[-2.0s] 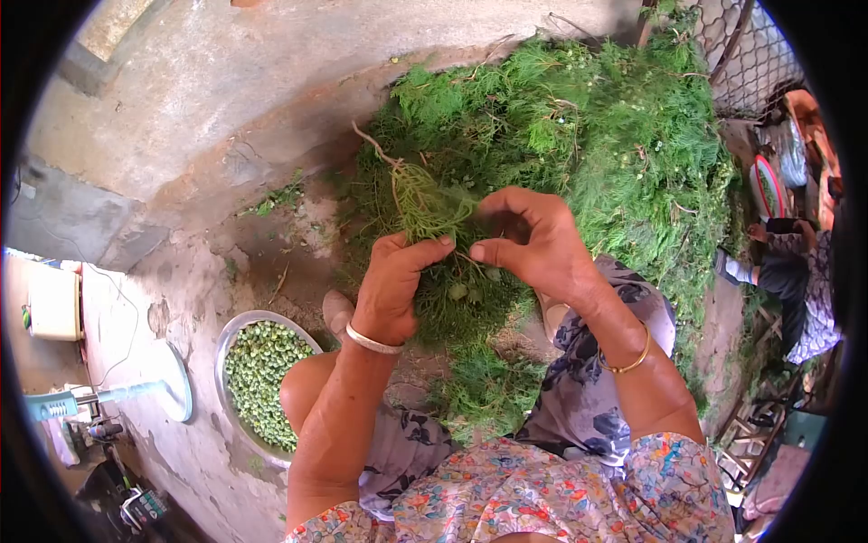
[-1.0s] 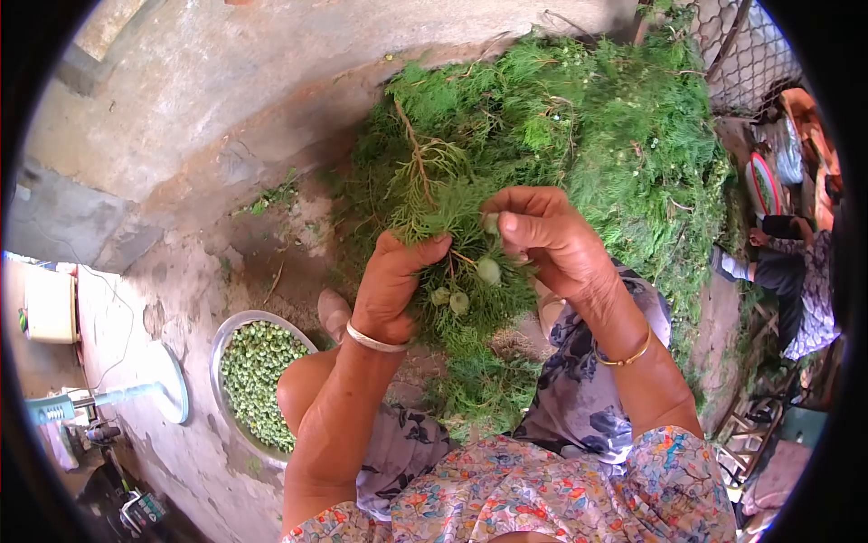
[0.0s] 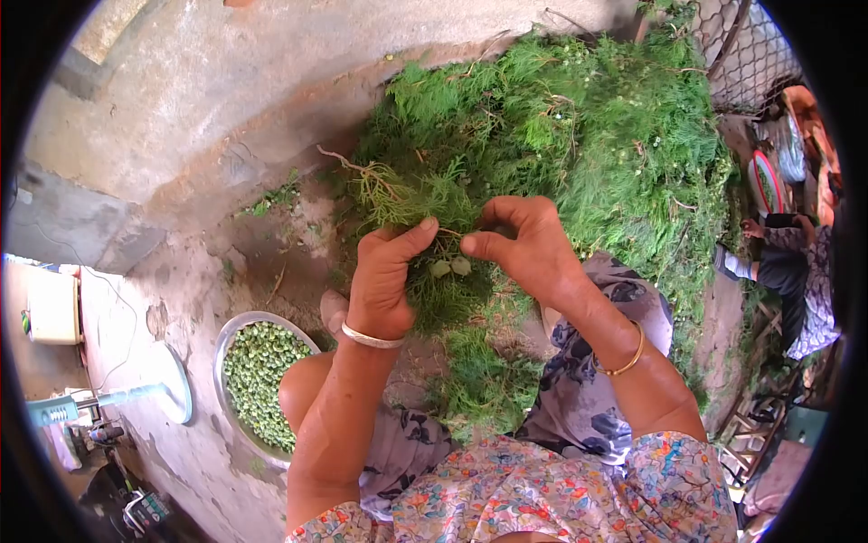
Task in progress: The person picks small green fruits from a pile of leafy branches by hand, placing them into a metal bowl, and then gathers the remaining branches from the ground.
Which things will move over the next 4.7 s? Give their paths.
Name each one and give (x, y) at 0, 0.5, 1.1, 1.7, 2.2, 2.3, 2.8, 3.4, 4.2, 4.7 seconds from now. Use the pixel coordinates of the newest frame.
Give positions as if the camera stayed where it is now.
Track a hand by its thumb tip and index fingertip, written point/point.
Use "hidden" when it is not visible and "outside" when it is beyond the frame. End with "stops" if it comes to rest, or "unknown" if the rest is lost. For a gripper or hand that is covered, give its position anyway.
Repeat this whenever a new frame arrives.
cypress sprig with curved stem: (418, 224) (403, 219) (416, 223) (412, 224) (392, 226) (393, 223) (428, 211) (364, 225) (395, 212) (380, 200)
handful of small green fruits: (515, 214) (504, 233) hidden hidden (488, 272) (486, 248) (490, 235) hidden hidden hidden
left hand: (428, 217)/(439, 204) (388, 207)/(404, 200) (420, 214)/(425, 202) (423, 215)/(423, 201) (375, 200)/(388, 194) (380, 197)/(397, 192) (426, 213)/(452, 225) (382, 224)/(389, 220) (409, 213)/(410, 216) (407, 209)/(406, 237)
right hand: (467, 245)/(480, 239) (508, 202)/(502, 218) (448, 258)/(461, 256) (438, 258)/(459, 268) (462, 266)/(461, 260) (478, 234)/(473, 233) (461, 240)/(473, 244) (492, 207)/(469, 211) (478, 194)/(465, 212) (437, 254)/(455, 267)

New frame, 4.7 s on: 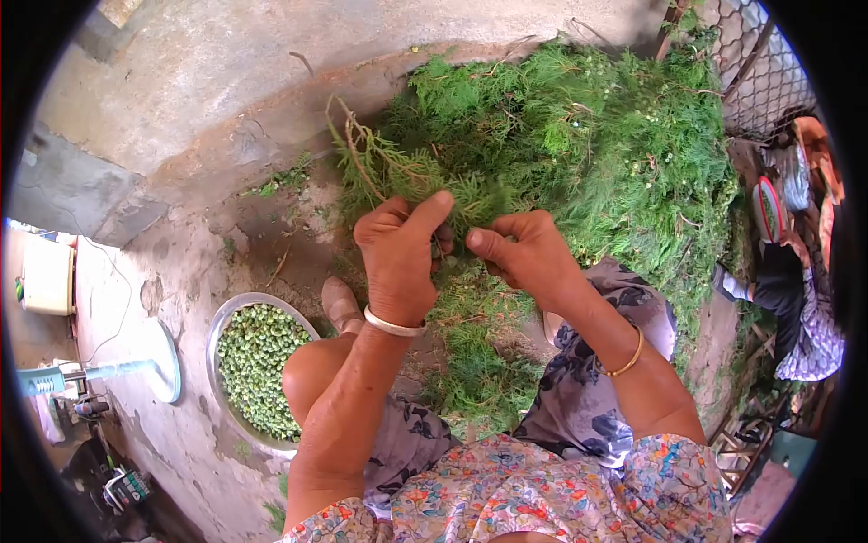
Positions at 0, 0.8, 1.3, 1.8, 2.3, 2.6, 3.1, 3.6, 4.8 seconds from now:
cypress sprig with curved stem: (414, 183) (442, 195) (416, 192) (470, 199) (381, 210) (415, 208) (437, 219) (441, 209) (412, 203)
handful of small green fruits: hidden hidden hidden hidden hidden hidden (507, 238) hidden (488, 244)
left hand: (441, 194)/(437, 222) (446, 201)/(445, 211) (427, 199)/(423, 204) (492, 248)/(489, 250) (355, 168)/(388, 170) (409, 189)/(425, 180) (442, 195)/(446, 200) (432, 191)/(444, 182) (391, 183)/(412, 182)
right hand: (466, 242)/(479, 257) (476, 254)/(499, 266) (482, 277)/(492, 270) (495, 223)/(498, 232) (506, 285)/(513, 276) (476, 268)/(476, 268) (475, 247)/(479, 252) (506, 210)/(503, 214) (489, 247)/(480, 249)

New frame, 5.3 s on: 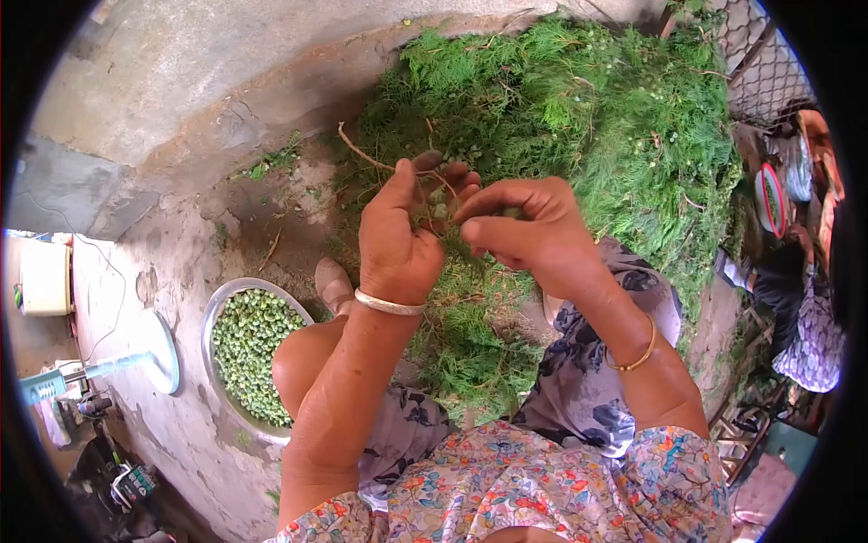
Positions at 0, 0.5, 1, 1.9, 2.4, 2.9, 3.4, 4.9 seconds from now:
cypress sprig with curved stem: (420, 174) (417, 176) (423, 171) (428, 191) hidden hidden hidden hidden
handful of small green fruits: (485, 223) (484, 222) (512, 220) (519, 214) (539, 197) (510, 194) (516, 198) (491, 209)
left hand: (398, 163)/(435, 162) (436, 172)/(456, 166) (413, 159)/(438, 154) (439, 187)/(457, 192) (498, 244)/(494, 228) (457, 193)/(467, 203) (460, 188)/(469, 193) (448, 183)/(456, 195)
right hand: (471, 231)/(467, 220) (462, 231)/(468, 220) (501, 201)/(493, 196) (491, 206)/(488, 205) (523, 173)/(518, 177) (482, 206)/(488, 200) (494, 211)/(500, 200) (486, 233)/(489, 222)

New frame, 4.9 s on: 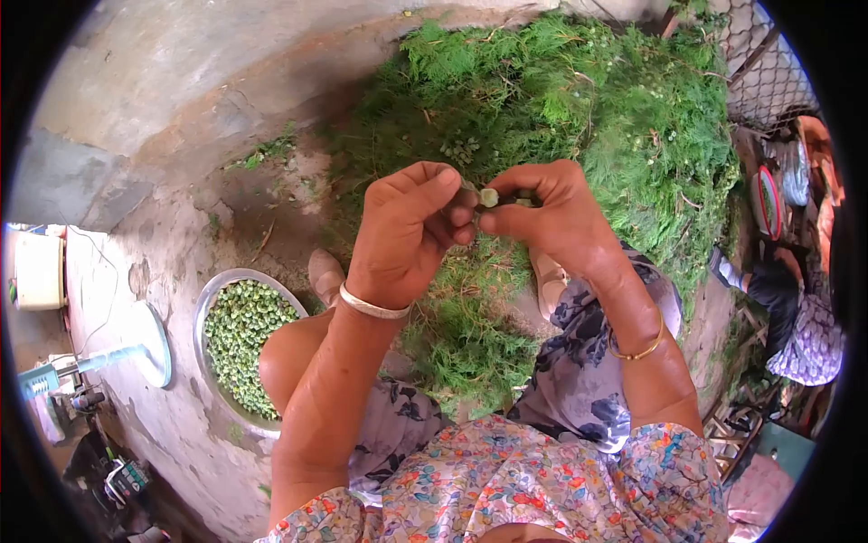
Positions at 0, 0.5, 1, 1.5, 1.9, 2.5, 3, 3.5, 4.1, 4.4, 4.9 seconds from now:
handful of small green fruits: (494, 198) (474, 193) (553, 180) (167, 411) hidden hidden hidden hidden hidden hidden hidden
left hand: (451, 170)/(459, 182) (426, 172)/(435, 181) (461, 214)/(467, 213) (503, 207)/(500, 197) (477, 222)/(472, 213) (425, 244)/(433, 232) (434, 316)/(434, 302) (485, 390)/(482, 378) (443, 234)/(438, 233) (423, 232)/(423, 231) (413, 262)/(410, 266)
right hand: (488, 222)/(491, 212) (467, 203)/(469, 176) (550, 151)/(524, 144) (130, 374)/(158, 371) (157, 396)/(159, 374) (152, 403)/(161, 375) (514, 235)/(510, 221) (552, 217)/(543, 209) (579, 202)/(573, 198) (578, 206)/(572, 203) (563, 201)/(562, 200)

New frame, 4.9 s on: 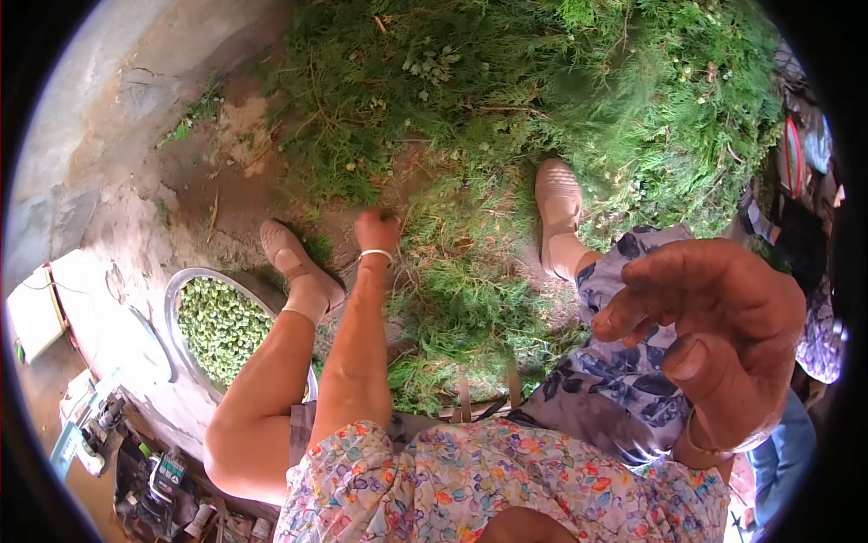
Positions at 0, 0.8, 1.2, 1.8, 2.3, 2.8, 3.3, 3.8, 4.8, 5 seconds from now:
leafy cypress branch with long stem: (334, 136) (334, 136) (334, 136) (334, 136) (342, 126) (334, 117) (269, 517) (373, 171) (393, 101) (577, 121)
left hand: (386, 213)/(383, 219) (409, 228)/(407, 241) (433, 254)/(427, 260) (233, 338)/(218, 322) (386, 208)/(388, 174) (361, 195)/(351, 183) unknown
right hand: (683, 347)/(651, 253) (709, 352)/(669, 259) (716, 347)/(675, 258) (676, 377)/(669, 296) (672, 339)/(658, 252) (645, 335)/(646, 266) (456, 332)/(407, 274) (453, 265)/(408, 229) (513, 260)/(503, 181) (490, 349)/(492, 211)

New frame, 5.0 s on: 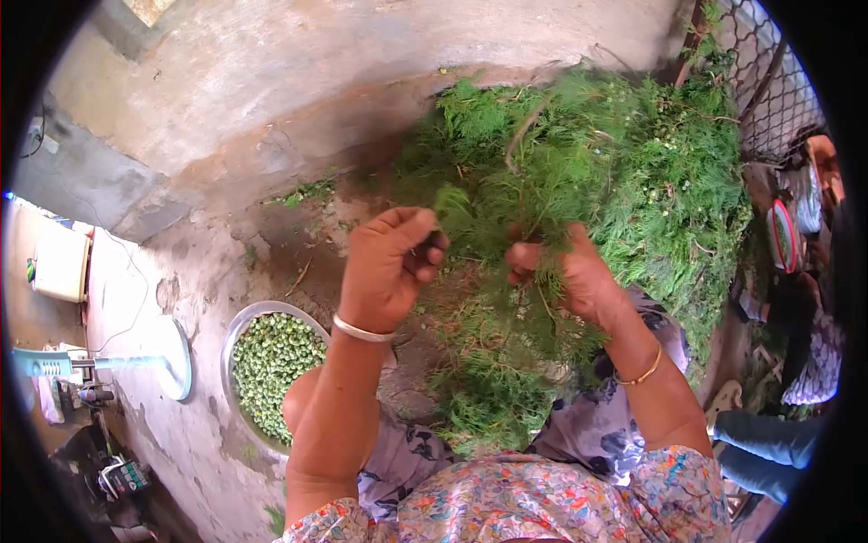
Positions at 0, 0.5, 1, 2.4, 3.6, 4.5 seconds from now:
leafy cypress branch with long stem: (529, 204) (542, 191) (622, 177) hidden hidden hidden
bunch of stripped cypress sprigs: (491, 396) (491, 396) (491, 396) (530, 394) (682, 397) hidden
left hand: (423, 211)/(425, 215) (493, 255)/(489, 254) (257, 321)/(251, 311) (536, 395)/(538, 391) (465, 379)/(461, 375) (514, 279)/(521, 264)
right hand: (515, 243)/(516, 231) (550, 209)/(534, 235) (659, 190)/(658, 211) (528, 392)/(533, 390) (670, 398)/(673, 391) (569, 356)/(559, 331)

